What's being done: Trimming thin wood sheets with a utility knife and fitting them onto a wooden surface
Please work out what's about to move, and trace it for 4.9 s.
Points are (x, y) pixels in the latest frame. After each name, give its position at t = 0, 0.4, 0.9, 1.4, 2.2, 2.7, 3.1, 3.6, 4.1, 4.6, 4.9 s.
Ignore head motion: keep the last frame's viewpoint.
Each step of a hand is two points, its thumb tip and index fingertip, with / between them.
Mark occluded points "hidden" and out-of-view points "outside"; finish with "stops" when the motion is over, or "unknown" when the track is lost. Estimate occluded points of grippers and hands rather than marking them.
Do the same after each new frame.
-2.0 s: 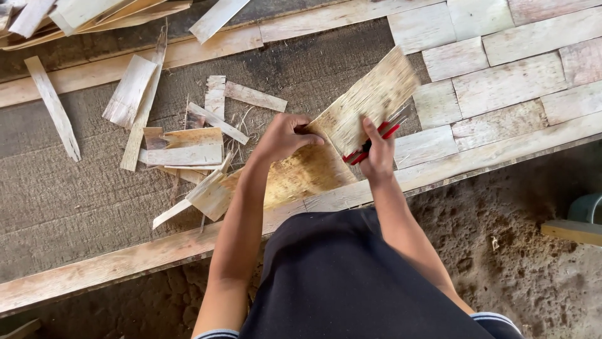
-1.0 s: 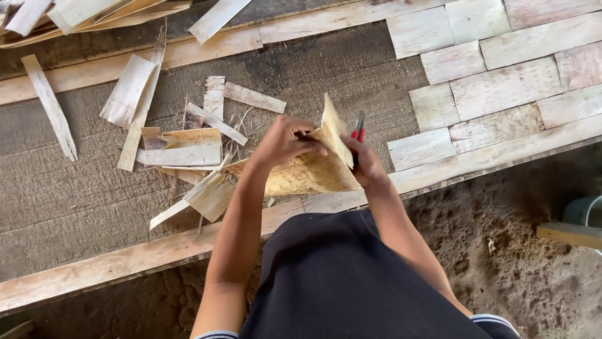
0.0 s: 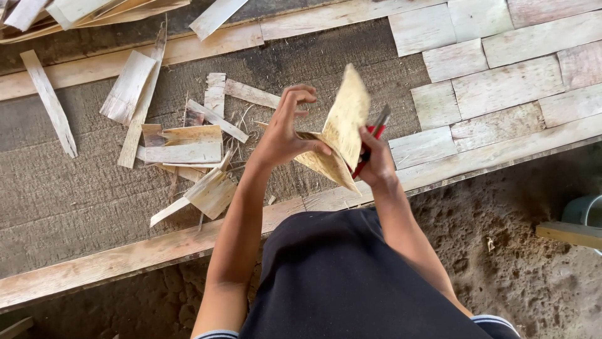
red utility knife: (372, 142) (434, 131) (372, 149) (361, 129) (310, 134) (305, 131) (305, 133) (305, 132) (306, 134) (312, 143) (322, 157)
long wood veneer sheet with a jagged end: (315, 158) (309, 143) (228, 95) (232, 155) (241, 154) (240, 156) (239, 154) stops
small rectangular wood veneer piece: (347, 117) (427, 98) (367, 112) (326, 111) stops
left hand: (333, 152)/(317, 98) (338, 142)/(342, 136) (307, 128)/(317, 119) (285, 160)/(296, 140) (282, 163)/(292, 146) (281, 164)/(292, 147) (281, 165)/(293, 145) (287, 164)/(294, 144) (291, 163)/(298, 135) (292, 157)/(298, 134) (300, 153)/(298, 134)
right hand: (357, 126)/(355, 133) (423, 117)/(433, 119) (390, 124)/(383, 120) (342, 122)/(347, 121) (309, 142)/(315, 142) (305, 138)/(309, 139) (306, 141)/(310, 142) (307, 143)/(310, 138) (310, 144)/(312, 144) (309, 158)/(315, 153) (323, 168)/(326, 169)

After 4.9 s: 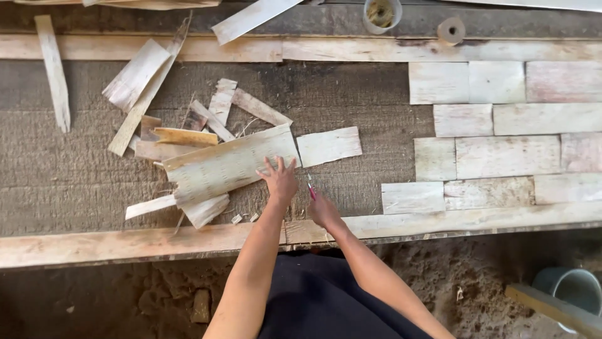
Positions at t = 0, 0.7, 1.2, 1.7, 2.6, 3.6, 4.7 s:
red utility knife: (312, 192) (350, 238) (392, 217) (420, 195) (442, 133) (440, 140) (394, 208)
small rectangular wood veneer piece: (329, 147) (335, 150) (352, 198) (371, 184) (400, 124) (395, 134) (351, 204)
left hand: (292, 181)/(294, 161) (318, 175)/(315, 136) (322, 216)/(330, 178) (346, 194)/(338, 174) (375, 125)/(372, 114) (374, 139)/(367, 127) (322, 212)/(321, 201)
right hand: (310, 204)/(313, 204) (341, 234)/(340, 238) (389, 202)/(382, 210) (403, 192)/(406, 192) (433, 135)/(431, 132) (431, 143)/(428, 141) (389, 214)/(385, 209)

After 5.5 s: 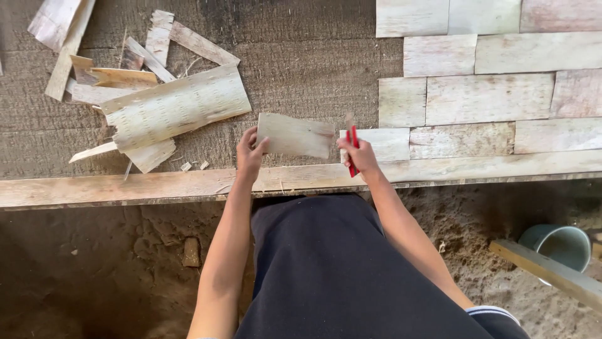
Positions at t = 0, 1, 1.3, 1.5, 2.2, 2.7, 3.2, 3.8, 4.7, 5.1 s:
red utility knife: (352, 146) (347, 123) (343, 122) (348, 116) (358, 74) (338, 93) (350, 81) (341, 91) (350, 86) (340, 86)
small rectangular wood veneer piece: (296, 136) (306, 102) (312, 105) (315, 105) (324, 122) (310, 106) (316, 112) (311, 107) stops
left hand: (267, 138)/(259, 127) (316, 110)/(301, 100) (322, 108)/(307, 94) (328, 108)/(315, 92) (338, 130)/(325, 105) (323, 107)/(309, 93) (328, 116)/(316, 99) (325, 109)/(311, 92) (317, 110)/(302, 93) (321, 104)/(307, 90)
right hand: (338, 144)/(340, 144) (351, 114)/(344, 139) (341, 121)/(349, 134) (339, 113)/(349, 128) (350, 64)/(359, 89) (335, 93)/(346, 112) (342, 78)/(351, 98) (338, 90)/(348, 107) (341, 75)/(350, 101) (335, 83)/(347, 105)

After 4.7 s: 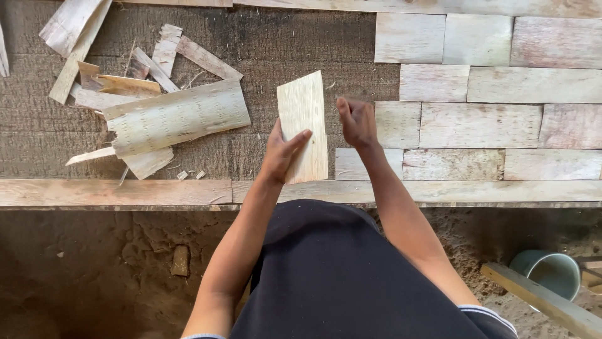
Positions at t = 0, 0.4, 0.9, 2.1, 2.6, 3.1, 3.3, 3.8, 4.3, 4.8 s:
red utility knife: (346, 109) (336, 108) (338, 99) (345, 139) (349, 131) (347, 129) (346, 127) (331, 137) (328, 133) (344, 110)
small rectangular wood veneer piece: (303, 127) (305, 126) (303, 132) (287, 112) (297, 88) (303, 79) (302, 80) (283, 74) (295, 83) (308, 98)
left hand: (312, 132)/(300, 114) (317, 127)/(304, 111) (312, 132)/(300, 117) (295, 120)/(275, 107) (306, 139)/(300, 128) (318, 135)/(304, 135) (320, 133)/(303, 135) (302, 123)/(297, 123) (309, 125)/(306, 127) (321, 131)/(314, 128)
right hand: (338, 99)/(346, 123) (331, 106)/(343, 126) (331, 93)/(346, 116) (326, 135)/(327, 140) (323, 129)/(326, 125) (319, 131)/(326, 123) (318, 129)/(325, 121) (334, 124)/(329, 150) (320, 132)/(332, 145) (336, 104)/(342, 127)

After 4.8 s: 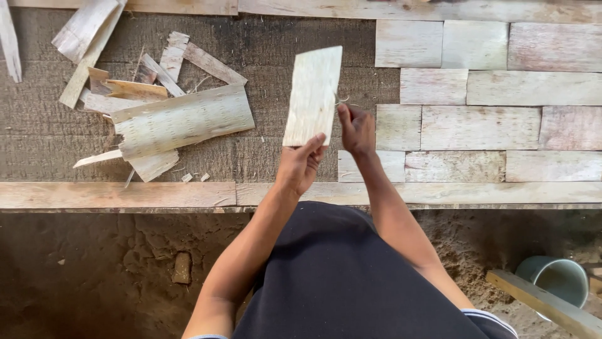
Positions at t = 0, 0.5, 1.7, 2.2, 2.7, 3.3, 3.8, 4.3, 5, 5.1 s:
red utility knife: (346, 111) (374, 117) (349, 161) (347, 171) (344, 172) (343, 163) (314, 154) (325, 139) (338, 161) (338, 160)
small rectangular wood veneer piece: (312, 97) (305, 109) (304, 168) stops
left hand: (325, 128)/(318, 126) (290, 148)/(288, 143) (276, 179)/(270, 169) (267, 178)/(269, 171) (265, 178)/(268, 172) (272, 176)/(271, 166) (267, 179)/(271, 169) (270, 177)/(269, 173) (278, 176)/(274, 173) (279, 174)/(275, 170)
right hand: (339, 105)/(345, 128) (367, 98)/(356, 108) (343, 167)/(343, 164) (348, 180)/(349, 174) (345, 181)/(348, 178) (335, 170)/(335, 167) (316, 159)/(312, 153) (315, 144)/(320, 146) (331, 171)/(333, 169) (331, 171)/(333, 169)

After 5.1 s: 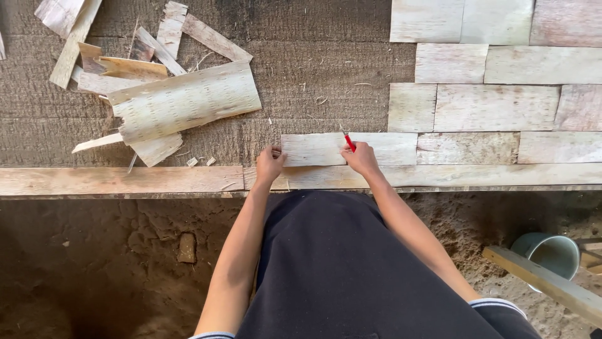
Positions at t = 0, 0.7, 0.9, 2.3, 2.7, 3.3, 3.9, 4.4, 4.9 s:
red utility knife: (349, 141) (356, 144) (357, 144) (357, 145) (357, 144) (326, 153) (296, 160) (286, 162) (299, 144)
long wood veneer sheet with a jagged end: (185, 101) (185, 101) (185, 101) (185, 101) (185, 101) (185, 101) (187, 107) (189, 101) (182, 76)
left hand: (287, 156)/(282, 152) (284, 158)/(282, 149) (284, 158)/(282, 148) (285, 158)/(283, 145) (278, 158)/(277, 148) (223, 153)/(216, 143) (193, 131)/(188, 109) (193, 125)/(193, 117) (161, 84)/(167, 79)
right hand: (341, 153)/(343, 151) (348, 154)/(347, 151) (347, 154)/(347, 152) (347, 155)/(347, 153) (346, 153)/(348, 153) (310, 154)/(315, 153) (282, 160)/(287, 160) (275, 163)/(279, 163) (283, 141)/(287, 141)

